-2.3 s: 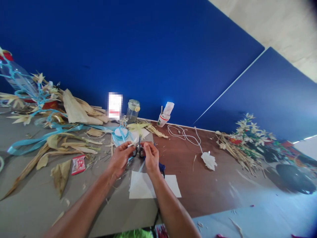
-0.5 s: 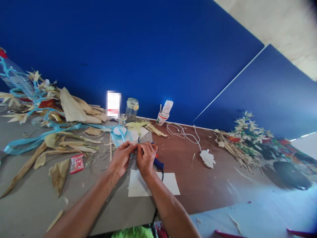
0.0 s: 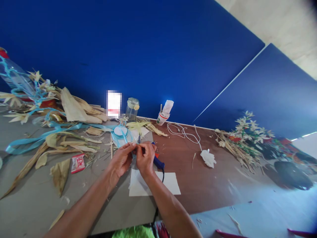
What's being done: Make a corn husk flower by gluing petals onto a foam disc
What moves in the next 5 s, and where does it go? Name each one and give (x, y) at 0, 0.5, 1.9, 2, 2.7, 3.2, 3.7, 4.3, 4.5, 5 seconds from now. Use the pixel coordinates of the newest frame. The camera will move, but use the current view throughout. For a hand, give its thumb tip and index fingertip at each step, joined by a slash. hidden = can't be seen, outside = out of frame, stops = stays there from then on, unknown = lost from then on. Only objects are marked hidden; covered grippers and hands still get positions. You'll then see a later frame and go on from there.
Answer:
right hand: (139, 145)/(138, 149) (143, 143)/(142, 147) (138, 148)/(139, 144) (138, 148)/(140, 145) (138, 149)/(141, 147) (137, 149)/(141, 142) (141, 152)/(140, 139) (134, 152)/(135, 153) (134, 150)/(136, 151) (142, 144)/(141, 145)

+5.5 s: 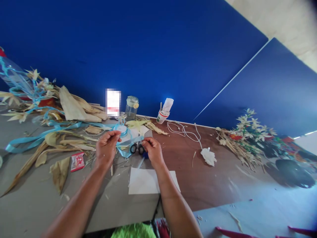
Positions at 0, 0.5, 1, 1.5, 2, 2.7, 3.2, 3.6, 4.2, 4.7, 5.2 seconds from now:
small corn husk flower: (140, 142) (140, 142) (135, 145) (137, 141) (137, 145) (135, 152) (135, 154) (134, 151) (134, 149) stops
left hand: (119, 134)/(120, 133) (120, 135)/(123, 135) (135, 148)/(136, 138) (134, 145)/(134, 141) (133, 143)/(133, 135) (135, 146)/(132, 150) (137, 150)/(135, 152) (137, 149)/(134, 148) (133, 148)/(134, 148) stops
right hand: (143, 142)/(142, 142) (145, 141)/(142, 142) (139, 147)/(135, 147) (140, 147)/(141, 135) (142, 142)/(141, 142) (138, 149)/(138, 150) (136, 150)/(136, 151) (135, 150)/(135, 148) (135, 150)/(135, 151) stops

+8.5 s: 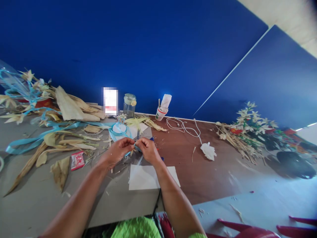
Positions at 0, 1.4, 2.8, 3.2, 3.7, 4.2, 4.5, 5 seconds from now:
left hand: (135, 146)/(135, 144) (132, 145)/(133, 146) (136, 148)/(135, 147) (135, 148)/(135, 147) (136, 147)/(136, 148) (130, 140)/(133, 144) (135, 146)/(135, 146) (133, 145)/(133, 147)

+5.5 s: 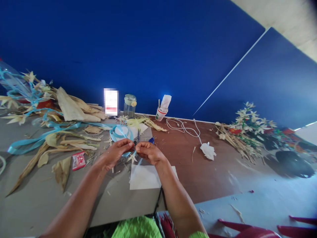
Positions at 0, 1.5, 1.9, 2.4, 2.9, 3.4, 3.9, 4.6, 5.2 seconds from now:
small corn husk flower: (133, 157) (133, 153) (133, 154) (135, 151) (136, 149) (133, 151) (136, 149) (136, 146) (137, 139)
left hand: (134, 144)/(134, 147) (135, 145)/(136, 148) (137, 148)/(137, 153) (137, 149)/(136, 152) (135, 146)/(135, 147) (135, 147)/(135, 153) (137, 149)/(134, 150) (135, 147)/(135, 147) (132, 139)/(132, 139)
right hand: (137, 149)/(139, 151) (137, 148)/(139, 150) (137, 149)/(138, 150) (136, 146)/(138, 149) (138, 142)/(139, 145) (136, 147)/(138, 148) (137, 144)/(139, 147) (139, 143)/(138, 146) (144, 137)/(145, 139)

